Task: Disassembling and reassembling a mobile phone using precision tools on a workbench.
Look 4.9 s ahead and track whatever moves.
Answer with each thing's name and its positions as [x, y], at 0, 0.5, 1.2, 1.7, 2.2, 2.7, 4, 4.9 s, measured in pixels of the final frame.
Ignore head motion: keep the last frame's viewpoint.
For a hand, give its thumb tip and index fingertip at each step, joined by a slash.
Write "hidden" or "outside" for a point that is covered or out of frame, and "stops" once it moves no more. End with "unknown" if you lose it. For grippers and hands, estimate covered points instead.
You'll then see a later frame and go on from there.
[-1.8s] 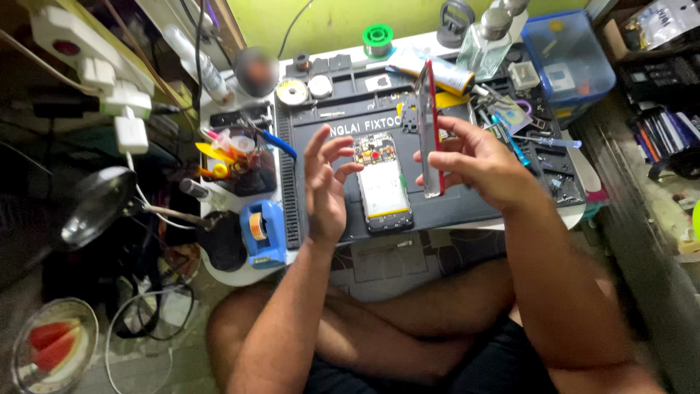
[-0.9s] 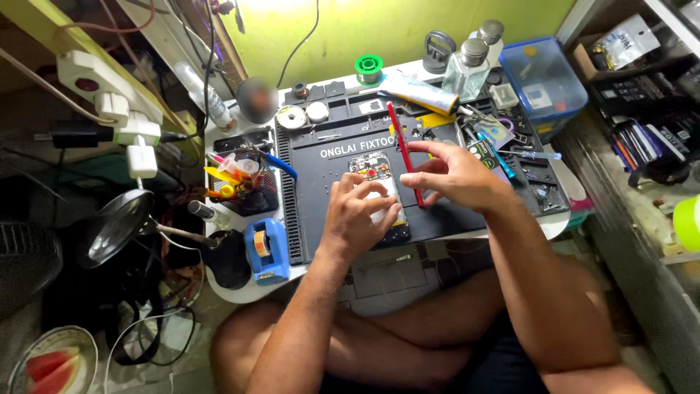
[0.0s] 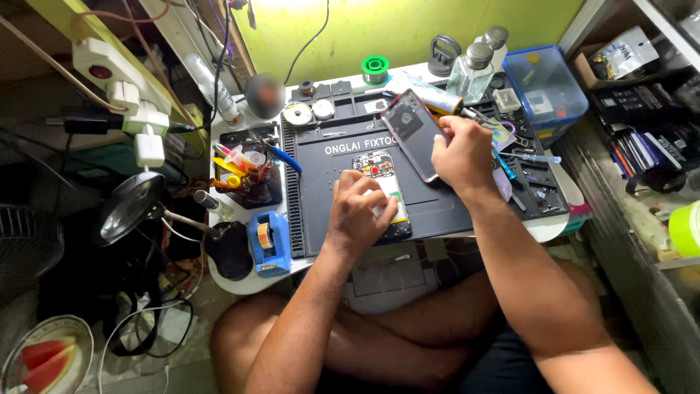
red-edged phone back cover: [417, 136] [413, 137] [413, 137] [413, 137] [413, 137] [413, 137] [413, 143] [371, 127]
opened phone with exposed battery: [383, 195] [385, 192] [383, 184] [387, 166] [371, 182] [391, 206] [375, 195] [384, 213]
left hand: [394, 197]/[387, 206] [389, 205]/[383, 208] [353, 187]/[359, 172] [373, 168]/[364, 144] [380, 180]/[369, 174] [409, 221]/[393, 179] [387, 198]/[367, 171] [366, 218]/[384, 184]
right hand: [438, 137]/[440, 122] [419, 197]/[416, 186] [374, 228]/[406, 167] [396, 219]/[406, 145] [388, 222]/[387, 173] [416, 165]/[406, 163] [403, 184]/[444, 147] [384, 165]/[403, 122]

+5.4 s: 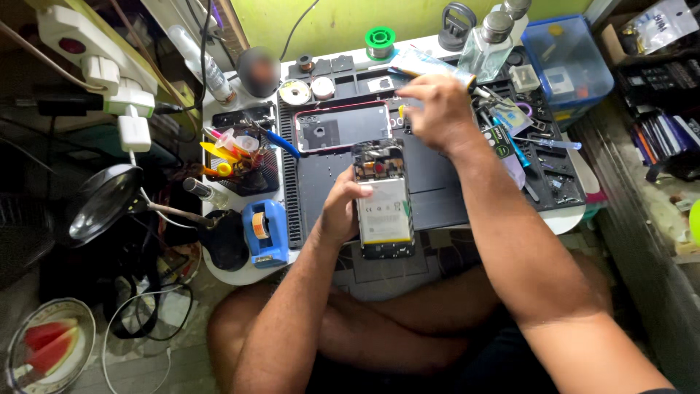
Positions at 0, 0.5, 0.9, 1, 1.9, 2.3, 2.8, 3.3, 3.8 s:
opened phone with exposed battery: [383, 199] [386, 198] [379, 205] [379, 204] [399, 205] stops
black motherboard cover plate: [407, 118] [407, 118] [412, 110] [418, 115] [404, 161] [413, 157] [411, 157] [391, 173] [394, 171]
left hand: [368, 195]/[384, 166] [362, 169]/[382, 164] [379, 162]/[383, 167] [378, 162]/[381, 167] [366, 161]/[384, 150] [366, 163]/[380, 146] [381, 170]/[384, 150] [353, 153]/[390, 148] [370, 172]/[390, 147]
right hand: [404, 109]/[398, 95] [404, 133]/[412, 94] [401, 128]/[416, 97] [411, 105]/[419, 90] [415, 161]/[416, 143] [424, 161]/[429, 130] [425, 154]/[428, 140] [408, 168]/[408, 153] [406, 170]/[413, 151]

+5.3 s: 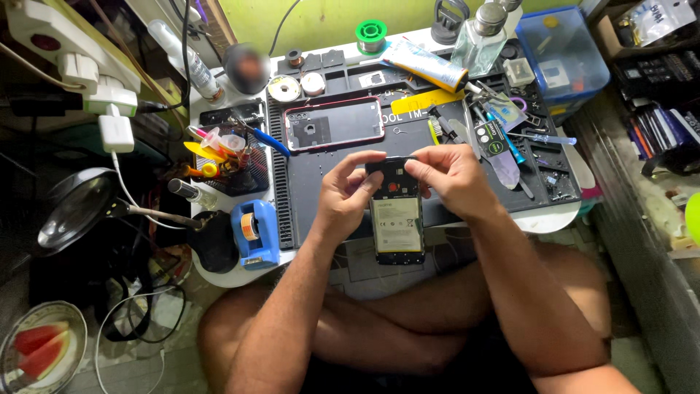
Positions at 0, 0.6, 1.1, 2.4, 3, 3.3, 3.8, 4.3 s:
opened phone with exposed battery: [396, 211] [396, 216] [400, 225] [396, 217] [397, 219] [406, 213] [408, 211] [412, 214]
left hand: [385, 176]/[386, 152] [389, 174]/[383, 155] [399, 186]/[391, 161] [388, 173]/[376, 150] [382, 171]/[380, 151] [381, 177]/[380, 148] [377, 176]/[377, 152] [360, 162]/[370, 161]
right hand: [409, 163]/[403, 171] [405, 165]/[385, 155] [403, 169]/[395, 161] [401, 178]/[399, 174] [403, 171]/[397, 175] [405, 162]/[396, 163] [404, 174]/[399, 160] [401, 175]/[393, 159]

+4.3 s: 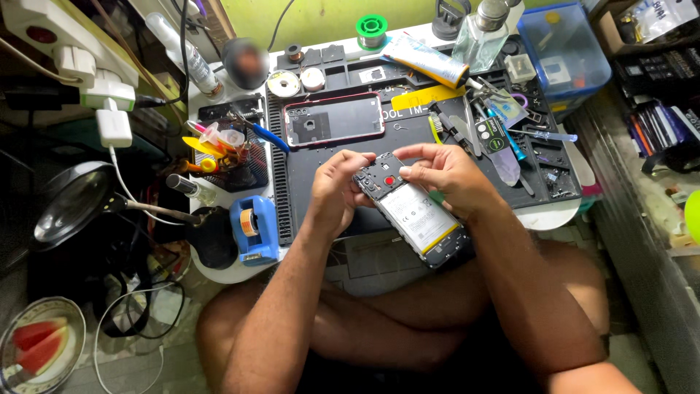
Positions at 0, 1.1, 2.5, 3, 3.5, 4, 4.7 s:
opened phone with exposed battery: [412, 210] [402, 195] [392, 188] [391, 187] [387, 184] [388, 179] [398, 206]
black motherboard cover plate: [382, 176] [366, 177] [362, 170] [361, 169] [357, 163] [363, 151] [387, 172]
left hand: [360, 158]/[370, 157] [383, 194]/[371, 165] [370, 185]/[366, 158] [363, 188]/[365, 152] [361, 187]/[357, 139] [357, 168]/[361, 135] [381, 175]/[380, 141]
right hand: [402, 171]/[394, 156] [432, 221]/[379, 170] [404, 224]/[375, 162] [402, 219]/[371, 155] [398, 219]/[368, 150] [389, 216]/[375, 146] [400, 165]/[402, 171]

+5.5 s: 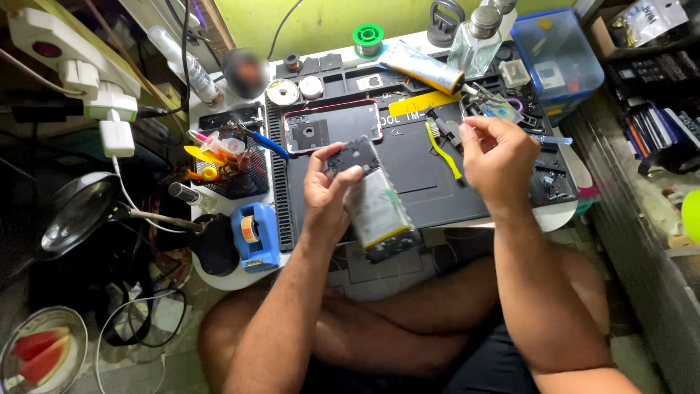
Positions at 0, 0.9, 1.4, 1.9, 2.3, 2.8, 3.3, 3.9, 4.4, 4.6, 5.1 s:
opened phone with exposed battery: [373, 200] [312, 196] [300, 197] [291, 197] [289, 196] [295, 195] [379, 178] [388, 194] [391, 196] [391, 196] [393, 191]
black motherboard cover plate: [354, 160] [309, 144] [298, 147] [288, 145] [285, 146] [289, 146] [343, 162] [352, 182] [360, 191] stops
black precision screwdriver: [446, 129] [421, 111] [361, 144] [358, 141] [357, 150] [366, 152] [457, 113] [434, 127] [440, 128] [443, 130] [426, 136]
left hand: [359, 167]/[340, 144] [301, 161]/[302, 126] [286, 169]/[289, 130] [273, 169]/[278, 130] [269, 169]/[276, 128] [275, 163]/[282, 122] [345, 166]/[321, 154] [358, 190]/[334, 184] [375, 229]/[380, 166] [381, 220]/[372, 162] [392, 181]/[373, 135]
right hand: [464, 127]/[465, 123] [403, 135]/[398, 131] [344, 151]/[344, 142] [336, 145]/[340, 141] [334, 155]/[338, 151] [351, 153]/[357, 152] [449, 98]/[452, 105] [418, 117]/[421, 121] [427, 120]/[429, 124] [431, 120]/[434, 124] [403, 144]/[407, 133]

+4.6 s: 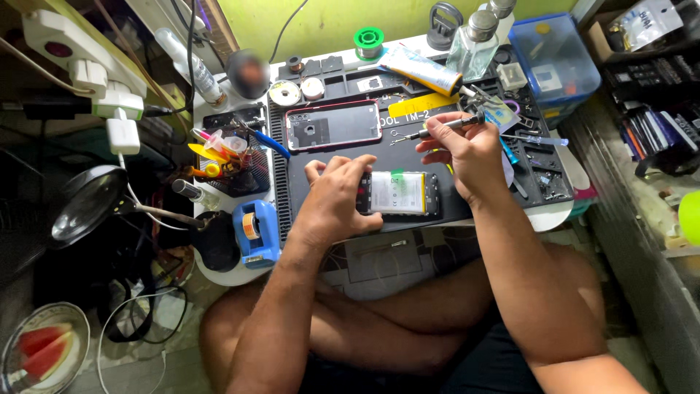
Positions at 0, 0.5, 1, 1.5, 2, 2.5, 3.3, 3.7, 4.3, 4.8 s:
black precision screwdriver: [441, 128] [424, 133] [421, 132] [438, 133] [440, 131] [421, 143] [437, 120] [419, 146] [402, 166] [404, 165]
left hand: [380, 217]/[371, 160] [391, 178]/[372, 133] [382, 155]/[383, 151] [373, 158]/[374, 156] [361, 153]/[366, 141] [359, 156]/[369, 145] [354, 156]/[361, 132] [354, 155]/[343, 135] [351, 158]/[342, 139] [352, 163]/[340, 138]
right hand: [429, 118]/[432, 122] [402, 142]/[406, 131] [400, 136]/[404, 132] [416, 133]/[425, 131] [416, 132]/[425, 130] [399, 145]/[406, 140] [412, 121]/[416, 117] [394, 146]/[401, 139] [375, 165]/[385, 160] [381, 165]/[391, 162]

